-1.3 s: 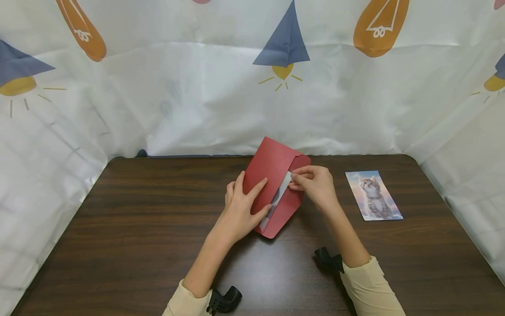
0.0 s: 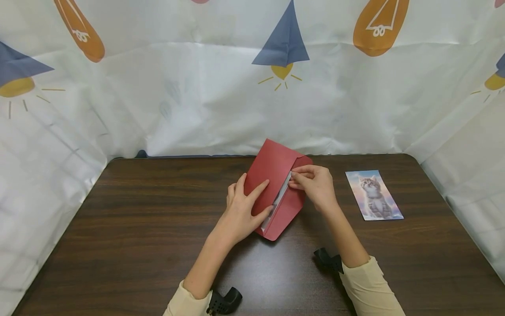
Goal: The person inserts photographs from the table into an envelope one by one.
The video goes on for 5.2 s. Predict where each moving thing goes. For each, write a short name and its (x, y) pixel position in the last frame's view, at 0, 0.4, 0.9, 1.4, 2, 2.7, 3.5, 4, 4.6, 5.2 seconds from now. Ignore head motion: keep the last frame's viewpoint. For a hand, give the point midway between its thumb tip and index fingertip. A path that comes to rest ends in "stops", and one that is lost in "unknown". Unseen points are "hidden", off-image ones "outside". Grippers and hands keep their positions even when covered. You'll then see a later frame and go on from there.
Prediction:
red envelope: (275, 185) (274, 186) (271, 186) (272, 186) (274, 186) (271, 188) (262, 195) stops
left hand: (262, 198) (260, 198) (258, 197) (258, 196) (259, 198) (256, 200) (245, 206) stops
right hand: (285, 173) (284, 174) (287, 172) (300, 167) (308, 166) (334, 171) (353, 171) (366, 171) (374, 172) (375, 174)

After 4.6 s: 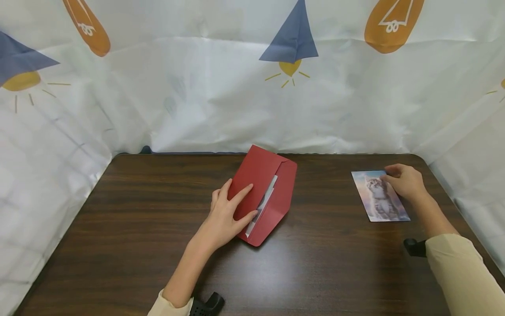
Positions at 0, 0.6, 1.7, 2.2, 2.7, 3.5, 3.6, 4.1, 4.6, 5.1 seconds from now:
kitten photograph: (380, 196) (380, 197) (374, 199) (372, 200) (369, 199) (360, 197) (359, 197) (352, 197) (348, 197) (342, 199)
right hand: (381, 173) (383, 174) (384, 175) (386, 177) (385, 175) (381, 172) (380, 171) (375, 172) (371, 172) (366, 173)

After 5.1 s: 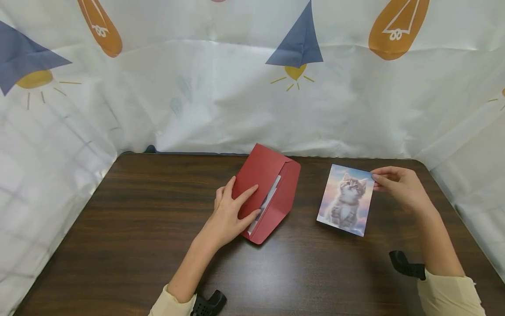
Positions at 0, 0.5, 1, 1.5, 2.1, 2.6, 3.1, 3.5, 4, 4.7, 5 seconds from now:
kitten photograph: (346, 199) (340, 200) (335, 199) (328, 201) (318, 200) (312, 202) (304, 203) (299, 206) (295, 206) (288, 204) (287, 204)
right hand: (368, 176) (364, 177) (358, 177) (351, 177) (340, 177) (334, 177) (325, 178) (318, 179) (314, 179) (308, 178) (307, 178)

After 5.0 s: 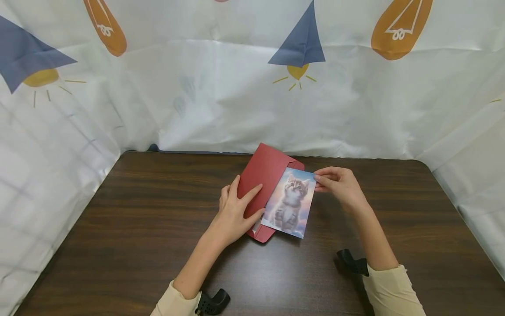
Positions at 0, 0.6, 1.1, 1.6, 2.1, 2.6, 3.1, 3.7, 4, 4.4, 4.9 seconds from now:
red envelope: (267, 188) (266, 188) (268, 188) (269, 188) (270, 188) (272, 188) (273, 189) (276, 191) (278, 192) (278, 192) (271, 196)
kitten photograph: (289, 203) (287, 201) (286, 200) (286, 200) (285, 201) (284, 202) (283, 202) (282, 203) (282, 203) (282, 204) (275, 205)
left hand: (253, 201) (254, 200) (255, 202) (256, 202) (257, 202) (258, 202) (260, 203) (263, 205) (264, 205) (265, 206) (258, 206)
right hand: (309, 177) (307, 176) (306, 177) (305, 177) (302, 178) (299, 179) (297, 179) stops

